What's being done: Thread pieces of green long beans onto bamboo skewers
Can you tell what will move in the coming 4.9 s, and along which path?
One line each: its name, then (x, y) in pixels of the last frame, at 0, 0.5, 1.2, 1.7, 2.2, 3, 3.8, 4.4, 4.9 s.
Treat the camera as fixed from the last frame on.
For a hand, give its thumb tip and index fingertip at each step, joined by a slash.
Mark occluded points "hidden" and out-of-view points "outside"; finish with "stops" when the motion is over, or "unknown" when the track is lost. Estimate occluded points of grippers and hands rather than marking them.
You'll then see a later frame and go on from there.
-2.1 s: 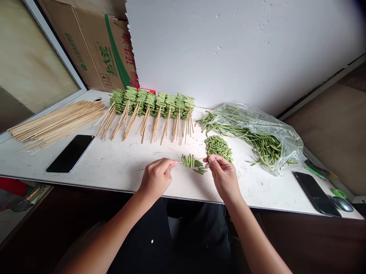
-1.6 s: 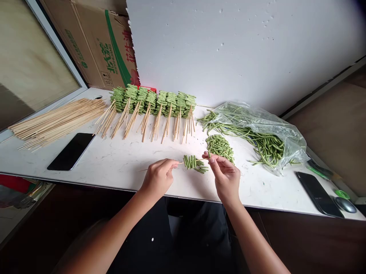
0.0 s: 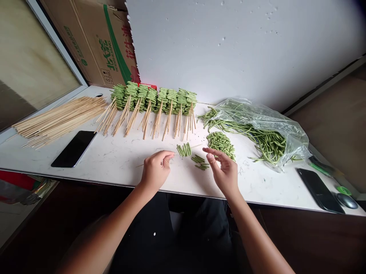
bamboo skewer with green bean pieces: (178, 151) (175, 150) (183, 155) (185, 157) (185, 157) (185, 160) (186, 159) (188, 161) (178, 152)
short green bean piece: hidden (199, 158) (212, 151) (213, 154) (212, 154) (209, 155) (208, 157) (203, 160) hidden
left hand: (169, 156)/(176, 156) (167, 154)/(172, 153) (175, 157)/(179, 158) (176, 159)/(181, 159) (174, 159)/(180, 160) (171, 162)/(181, 164) (170, 161)/(181, 163) (173, 164)/(185, 164) (167, 156)/(174, 155)
right hand: (207, 156)/(204, 151) (202, 160)/(200, 158) (215, 151)/(210, 150) (215, 152)/(209, 152) (215, 153)/(209, 153) (212, 156)/(207, 154) (209, 156)/(208, 157) (203, 160)/(202, 162) (205, 158)/(204, 156)

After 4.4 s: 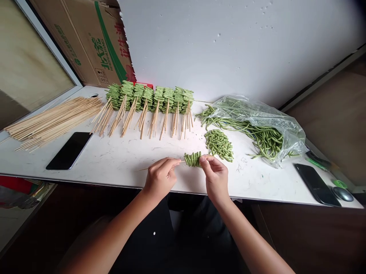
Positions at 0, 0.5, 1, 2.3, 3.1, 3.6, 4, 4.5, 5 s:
bamboo skewer with green bean pieces: (185, 160) (175, 151) (176, 151) (182, 156) (181, 157) (181, 158) (181, 159) (183, 159) (176, 152)
short green bean piece: hidden hidden (199, 155) (208, 151) (205, 153) (204, 153) (203, 155) (199, 158) hidden
left hand: (170, 163)/(182, 163) (164, 155)/(171, 154) (166, 155)/(172, 154) (169, 159)/(177, 159) (165, 162)/(177, 161) (166, 160)/(176, 163) (163, 161)/(175, 162) (164, 162)/(178, 162) (162, 156)/(170, 156)
right hand: (200, 158)/(199, 160) (202, 156)/(201, 154) (201, 155)/(200, 153) (210, 149)/(207, 153) (206, 153)/(204, 152) (205, 154)/(203, 155) (204, 155)/(202, 158) (199, 159)/(197, 162) (205, 156)/(202, 154)

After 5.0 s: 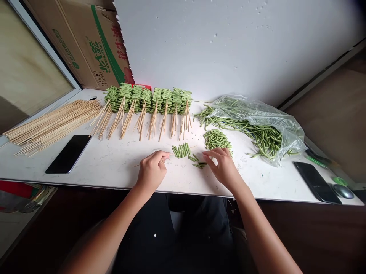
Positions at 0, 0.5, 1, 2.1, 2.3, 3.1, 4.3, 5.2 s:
bamboo skewer with green bean pieces: (175, 153) (176, 153) (179, 155) (180, 155) (180, 156) (180, 158) (180, 158) (181, 161)
short green bean piece: hidden (192, 158) (207, 149) (207, 151) (205, 152) (205, 153) (202, 154) (197, 159)
left hand: (161, 157)/(170, 157) (162, 157)/(170, 157) (166, 157)/(173, 158) (166, 159)/(174, 160) stops
right hand: (204, 156)/(202, 154) (196, 158)/(194, 158) (209, 149)/(206, 150) (209, 150)/(205, 151) (208, 149)/(204, 151) (207, 151)/(204, 151) (203, 155)/(201, 156) (198, 159)/(197, 162)

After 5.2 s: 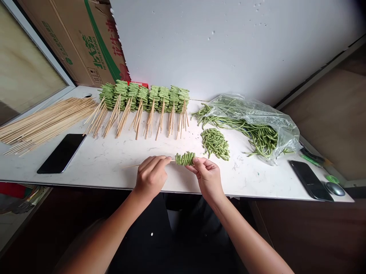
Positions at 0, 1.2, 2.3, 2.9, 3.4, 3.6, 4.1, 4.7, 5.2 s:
bamboo skewer with green bean pieces: (177, 160) (181, 159) (170, 148) (170, 147) (170, 147) (175, 151) (184, 160) stops
short green bean piece: hidden hidden hidden (188, 154) (194, 150) (208, 150) (213, 157) (210, 157) (208, 157)
left hand: (159, 162)/(172, 162) (166, 163)/(177, 162) (157, 154)/(164, 153) (157, 154)/(164, 153) (158, 153)/(164, 152) (161, 156)/(169, 155) (169, 163)/(178, 164) (169, 163)/(179, 164) (165, 164)/(178, 164)
right hand: (195, 158)/(194, 162) (196, 157)/(195, 156) (193, 154)/(192, 157) (191, 154)/(192, 156) (195, 150)/(196, 152) (209, 151)/(206, 151) (217, 155)/(213, 156) (214, 155)/(209, 157) (211, 156)/(208, 157)

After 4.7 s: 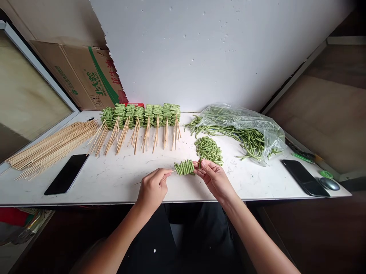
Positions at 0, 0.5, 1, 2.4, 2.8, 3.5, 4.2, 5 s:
bamboo skewer with green bean pieces: (177, 169) (175, 170) (177, 171) (171, 164) (174, 168) stops
short green bean piece: hidden hidden hidden (197, 158) (196, 161) (196, 163) (195, 165) (192, 166)
left hand: (163, 173)/(172, 173) (160, 175)/(171, 174) (161, 176)/(173, 174) (160, 168)/(166, 167) (162, 170)/(170, 171) stops
right hand: (202, 162)/(199, 164) (200, 163)/(198, 164) (194, 168)/(193, 167) (199, 162)/(198, 158) (198, 162)/(195, 161) (197, 164)/(196, 163) (197, 165)/(195, 164) (195, 166)/(193, 165)

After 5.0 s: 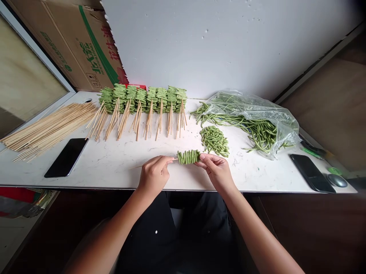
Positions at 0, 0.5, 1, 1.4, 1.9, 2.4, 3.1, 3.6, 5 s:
short green bean piece: hidden hidden (199, 160) (206, 152) (204, 154) (203, 155) (201, 155) (200, 157) hidden
left hand: (162, 161)/(174, 160) (162, 158)/(170, 156) (163, 157)/(170, 157) (168, 160)/(174, 160) (170, 160)/(176, 161) (168, 161)/(176, 161) (165, 164)/(176, 163) (163, 165)/(175, 163) (162, 157)/(169, 156)
right hand: (202, 156)/(199, 156) (206, 155)/(202, 151) (202, 158)/(201, 158) (210, 151)/(206, 153) (207, 152)/(204, 154) (207, 152)/(203, 155) (204, 155)/(202, 156) (201, 157)/(200, 159) (196, 162)/(195, 162)

